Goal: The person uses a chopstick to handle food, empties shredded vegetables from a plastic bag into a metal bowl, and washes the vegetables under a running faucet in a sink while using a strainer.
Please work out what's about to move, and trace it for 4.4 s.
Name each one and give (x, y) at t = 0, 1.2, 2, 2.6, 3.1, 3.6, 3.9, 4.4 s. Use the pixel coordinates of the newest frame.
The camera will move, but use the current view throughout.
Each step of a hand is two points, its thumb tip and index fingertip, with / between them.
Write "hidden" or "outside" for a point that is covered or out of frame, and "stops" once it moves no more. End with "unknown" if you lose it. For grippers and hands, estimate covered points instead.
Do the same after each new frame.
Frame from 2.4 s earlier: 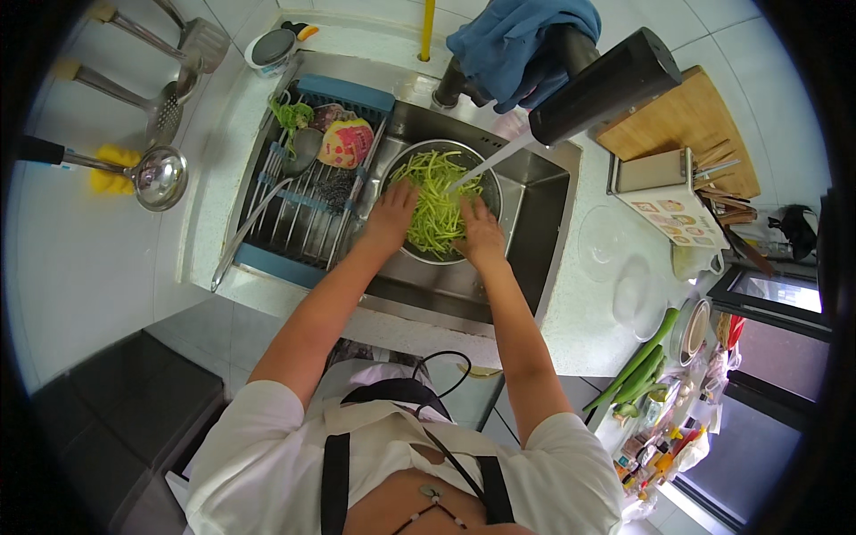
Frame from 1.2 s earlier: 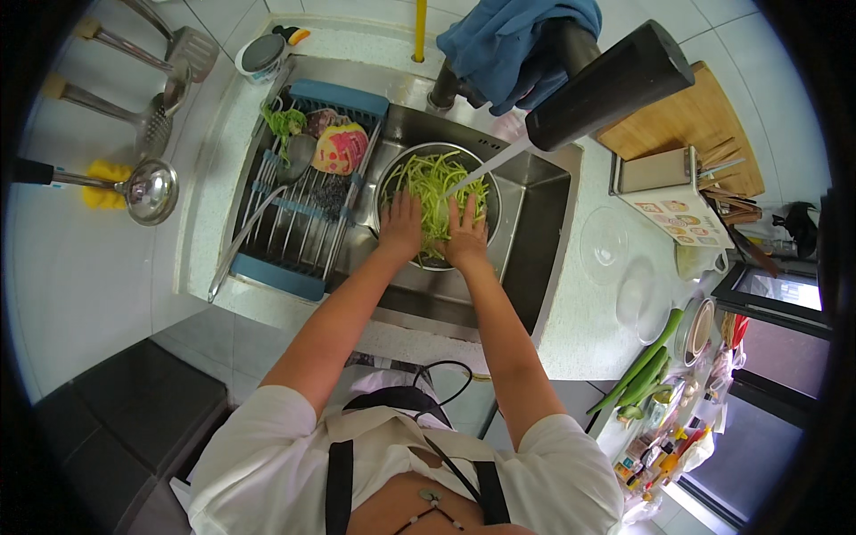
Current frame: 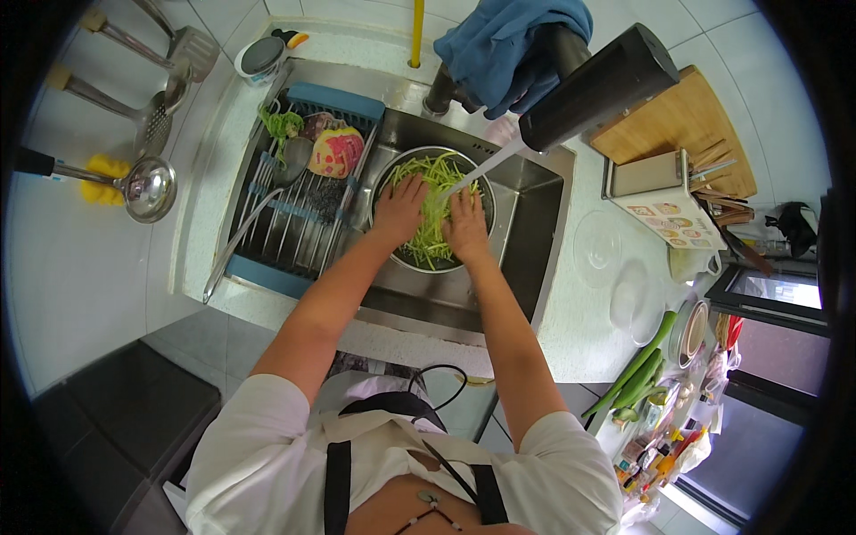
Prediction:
left hand: (422, 212)/(425, 182) (418, 249)/(425, 194) (407, 239)/(421, 196) (411, 231)/(424, 191) (428, 199)/(411, 182) (420, 221)/(404, 173) (410, 239)/(415, 191) (407, 225)/(415, 192)
right hand: (449, 222)/(460, 191) (440, 235)/(446, 200) (444, 246)/(451, 205) (446, 244)/(458, 195) (449, 197)/(465, 193) (462, 209)/(471, 188) (448, 211)/(453, 187) (462, 208)/(462, 191)

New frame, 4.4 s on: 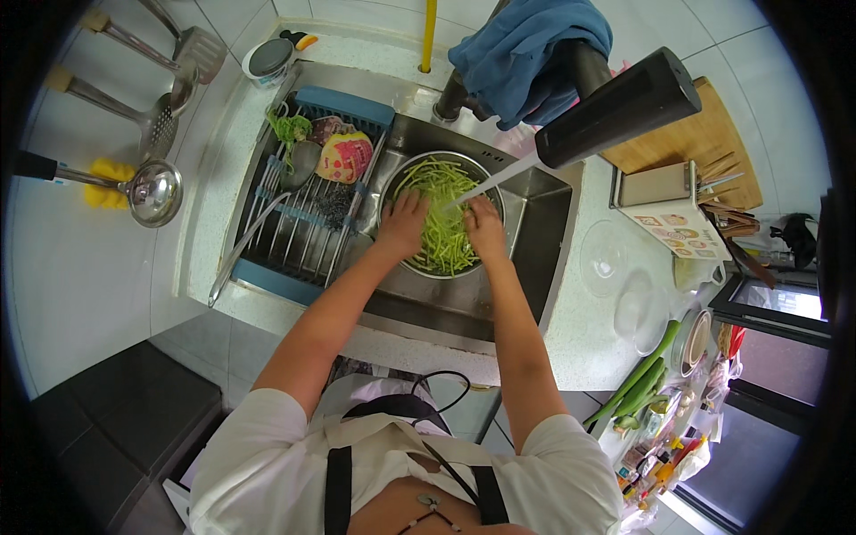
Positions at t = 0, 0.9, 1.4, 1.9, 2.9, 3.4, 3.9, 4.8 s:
left hand: (414, 232)/(423, 198) (419, 256)/(424, 209) (418, 252)/(432, 213) (426, 237)/(433, 200) (405, 230)/(402, 202) (416, 239)/(424, 199) (418, 252)/(431, 207) (419, 210)/(401, 181)
right hand: (470, 215)/(470, 198) (450, 260)/(456, 225) (446, 261)/(450, 220) (454, 235)/(464, 206) (476, 226)/(479, 206) (449, 241)/(459, 198) (454, 257)/(457, 209) (479, 214)/(483, 198)

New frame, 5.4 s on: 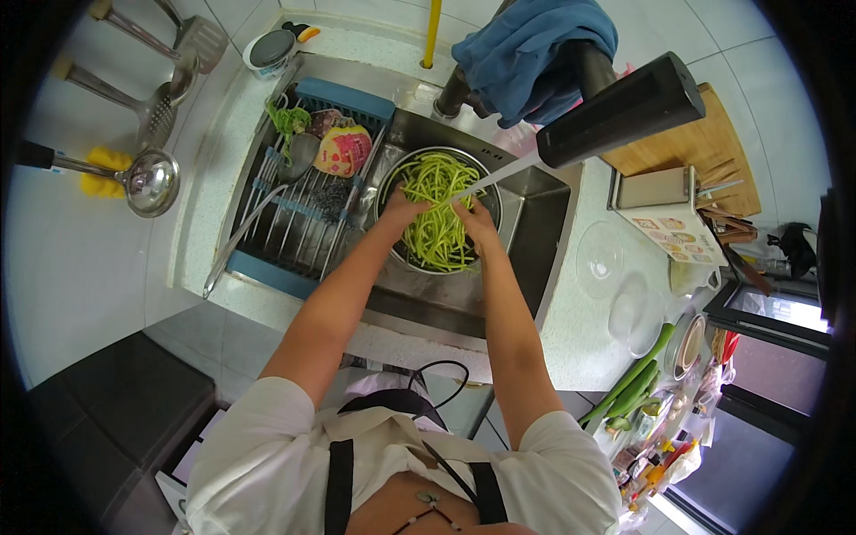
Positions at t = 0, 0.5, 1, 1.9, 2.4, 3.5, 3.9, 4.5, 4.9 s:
left hand: (431, 203)/(413, 185) (422, 214)/(407, 179) (408, 235)/(421, 196) (416, 216)/(424, 188) (406, 198)/(405, 183) (394, 199)/(396, 190) (381, 212)/(374, 195) (378, 210)/(370, 204) (378, 217)/(372, 210)
right hand: (453, 202)/(471, 199) (443, 261)/(453, 225) (449, 248)/(452, 221) (473, 215)/(476, 203) (512, 180)/(510, 165) (512, 100)/(518, 77) (507, 219)/(511, 214) (487, 224)/(492, 218) (488, 239)/(495, 229)

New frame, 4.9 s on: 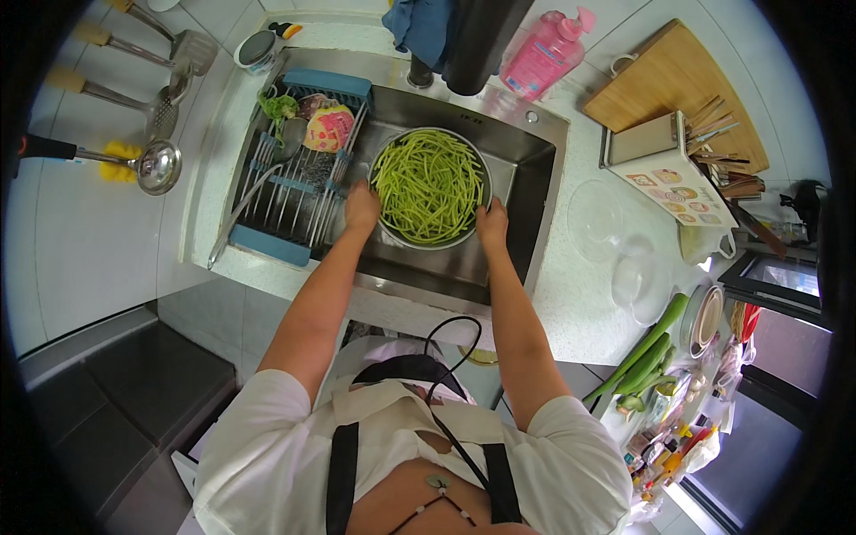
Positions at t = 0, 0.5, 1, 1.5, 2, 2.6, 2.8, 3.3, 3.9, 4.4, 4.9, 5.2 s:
bunch of green vegetable stalks: (428, 186) (440, 209) (441, 208) (446, 207) (445, 209) (442, 203) (443, 202) (476, 194) (506, 198) (496, 193) (486, 192) (488, 198)
round metal strainer: (429, 189) (439, 208) (443, 211) (447, 211) (450, 213) (455, 208) (456, 206) (490, 200) (518, 204) (509, 202) (500, 202) (500, 206)
left hand: (373, 191)/(367, 185) (383, 203)/(374, 192) (388, 198)/(384, 179) (418, 187)/(413, 158) (408, 179)/(397, 160) (377, 184)/(378, 185) (378, 178)/(381, 177) (394, 210)/(391, 208) (388, 205)/(387, 199) (405, 202)/(414, 181) (399, 217)/(398, 214) (409, 216)/(403, 217)
right hand: (482, 207)/(490, 198) (488, 232)/(501, 216) (490, 229)/(500, 217) (486, 240)/(490, 233) (494, 241)/(500, 229) (496, 242)/(495, 235) (498, 242)/(497, 235) (530, 245)/(530, 237) (553, 257)/(559, 240) (545, 251)/(550, 237) (540, 248)/(538, 241) (539, 252)/(539, 242)

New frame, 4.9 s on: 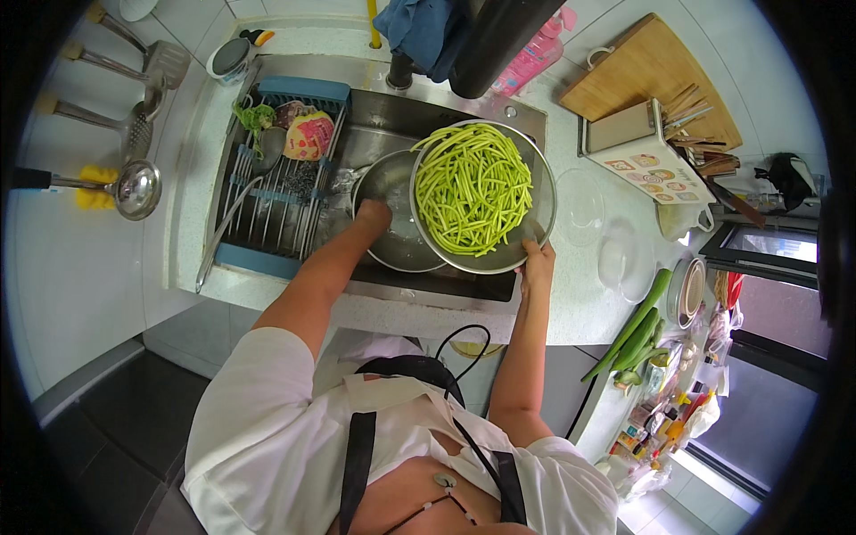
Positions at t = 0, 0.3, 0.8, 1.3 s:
left hand: (382, 220)/(380, 217) (393, 218)/(387, 219) (439, 165)/(450, 159) (363, 201)/(350, 192)

